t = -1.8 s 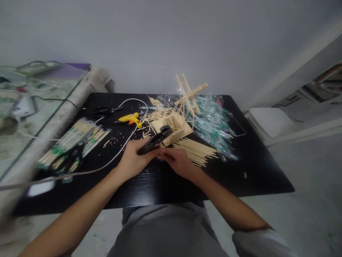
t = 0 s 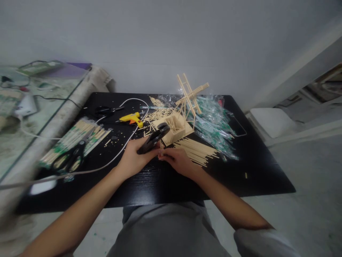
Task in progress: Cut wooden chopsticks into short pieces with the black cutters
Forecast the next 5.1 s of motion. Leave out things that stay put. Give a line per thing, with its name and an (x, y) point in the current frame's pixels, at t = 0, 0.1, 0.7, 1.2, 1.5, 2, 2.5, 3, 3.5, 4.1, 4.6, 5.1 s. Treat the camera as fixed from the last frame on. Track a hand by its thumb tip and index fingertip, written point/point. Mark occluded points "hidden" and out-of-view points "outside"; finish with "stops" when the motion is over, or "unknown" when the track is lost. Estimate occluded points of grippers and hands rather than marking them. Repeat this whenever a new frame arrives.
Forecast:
black cutters: (153, 138) (152, 139) (150, 135) (150, 136) (150, 136) (150, 136) (134, 143) (146, 150) (147, 150) (146, 150) (151, 140) (152, 145)
single wooden chopstick: (161, 151) (162, 150) (161, 150) (162, 150) (162, 149) (162, 151) (161, 150) (161, 152) (160, 151) (161, 152) (171, 157) (169, 161)
left hand: (161, 150)/(159, 149) (162, 150)/(160, 149) (161, 148)/(158, 146) (161, 148)/(159, 148) (161, 147)/(159, 147) (162, 148)/(159, 147) (132, 149)/(135, 135) (135, 155)/(140, 139) (131, 156)/(137, 149) (128, 154)/(136, 145) (154, 144)/(146, 143) (153, 147)/(147, 150)
right hand: (159, 158)/(157, 159) (159, 158)/(158, 159) (160, 159)/(159, 161) (159, 159)/(159, 161) (159, 159)/(159, 160) (160, 150)/(158, 151) (159, 152)/(157, 151) (162, 151)/(158, 151) (161, 151)/(161, 155) (160, 151)/(160, 154) (172, 160)/(171, 159) (167, 150)/(164, 150)

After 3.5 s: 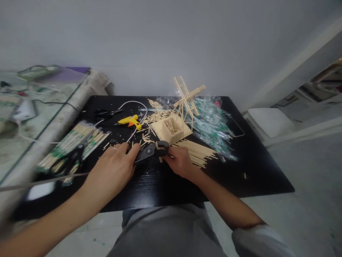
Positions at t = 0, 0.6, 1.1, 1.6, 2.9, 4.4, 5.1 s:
black cutters: (145, 153) (144, 152) (149, 142) (151, 147) (152, 153) (146, 140) (147, 140)
single wooden chopstick: (159, 153) (159, 154) (170, 159) (168, 162) (167, 174) (173, 160) hidden
left hand: (130, 159)/(136, 152) (127, 157)/(135, 147) (152, 146)/(145, 145) (152, 149)/(146, 153) (151, 155)/(147, 160) (144, 141)/(142, 155) (144, 142)/(142, 154)
right hand: (160, 153)/(160, 157) (159, 153)/(159, 156) (171, 162)/(170, 161) (166, 152)/(163, 152) (159, 154)/(161, 165) (174, 160)/(172, 162) (181, 156)/(181, 151)

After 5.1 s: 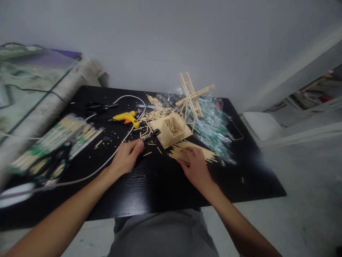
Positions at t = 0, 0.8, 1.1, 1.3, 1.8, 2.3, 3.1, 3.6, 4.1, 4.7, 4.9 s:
black cutters: (145, 140) (146, 140) (146, 140) (146, 140) (147, 140) (147, 141) (147, 141) (147, 141) (148, 141) (153, 140) (151, 140)
bundle of bare wooden chopsticks: (193, 153) (193, 154) (194, 154) (196, 153) (225, 144) (212, 144) (205, 142) (198, 147) (208, 148) (206, 151) (205, 151)
left hand: (143, 142)/(139, 155) (144, 142)/(140, 154) (144, 143)/(139, 155) (144, 143)/(139, 155) (145, 143)/(140, 155) (144, 144)/(140, 155) (144, 144)/(139, 155) (145, 144)/(140, 155) (145, 145)/(140, 156) (151, 144)/(146, 154) (149, 144)/(145, 155)
right hand: (179, 158)/(180, 152) (191, 161)/(188, 145) (194, 157)/(190, 151) (197, 156)/(190, 154) (206, 136)/(208, 140) (206, 130)/(207, 137) (196, 131)/(198, 141) (190, 143)/(192, 146) (195, 136)/(200, 148) (193, 140)/(199, 146) (191, 142)/(198, 147)

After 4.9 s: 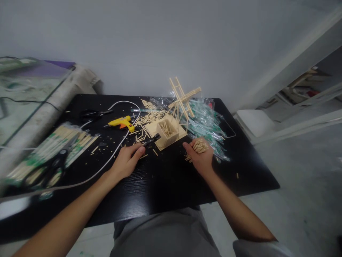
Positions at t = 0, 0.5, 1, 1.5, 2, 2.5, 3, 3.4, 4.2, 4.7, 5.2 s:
black cutters: (146, 143) (145, 144) (146, 145) (147, 147) (147, 147) (147, 147) (147, 147) (148, 147) (148, 147) (149, 149) (149, 151)
left hand: (144, 147)/(142, 158) (143, 147)/(141, 158) (144, 149)/(141, 159) (145, 150)/(141, 159) (145, 149)/(141, 159) (145, 150)/(141, 159) (145, 150)/(141, 159) (146, 150)/(141, 160) (146, 150)/(141, 160) (148, 151)/(143, 160) (148, 154)/(144, 160)
right hand: (185, 142)/(192, 147) (185, 139)/(190, 146) (183, 143)/(184, 143) (182, 150)/(188, 141) (185, 155)/(191, 144) (180, 148)/(180, 137) (182, 153)/(188, 140) (188, 158)/(190, 147) (182, 156)/(188, 139) (180, 156)/(188, 140) unknown

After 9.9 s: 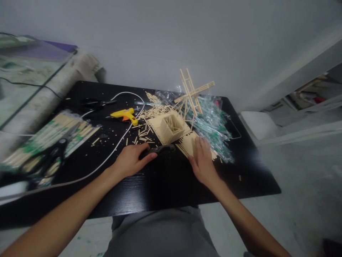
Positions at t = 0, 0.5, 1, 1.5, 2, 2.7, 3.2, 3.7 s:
black cutters: (156, 150) (155, 150) (155, 150) (155, 150) (155, 150) (153, 147) outside (56, 150)
left hand: (155, 153)/(148, 156) (155, 153)/(148, 157) (155, 153)/(148, 156) (155, 153)/(148, 156) (155, 153)/(147, 157) (154, 150)/(148, 155) outside/(65, 245) (61, 158)/(62, 156)
right hand: (189, 155)/(197, 138) (186, 154)/(191, 136) (183, 155)/(183, 140) (183, 157)/(177, 153) (193, 155)/(193, 147) (201, 159)/(208, 147) (197, 164)/(195, 160) (178, 167)/(176, 166)

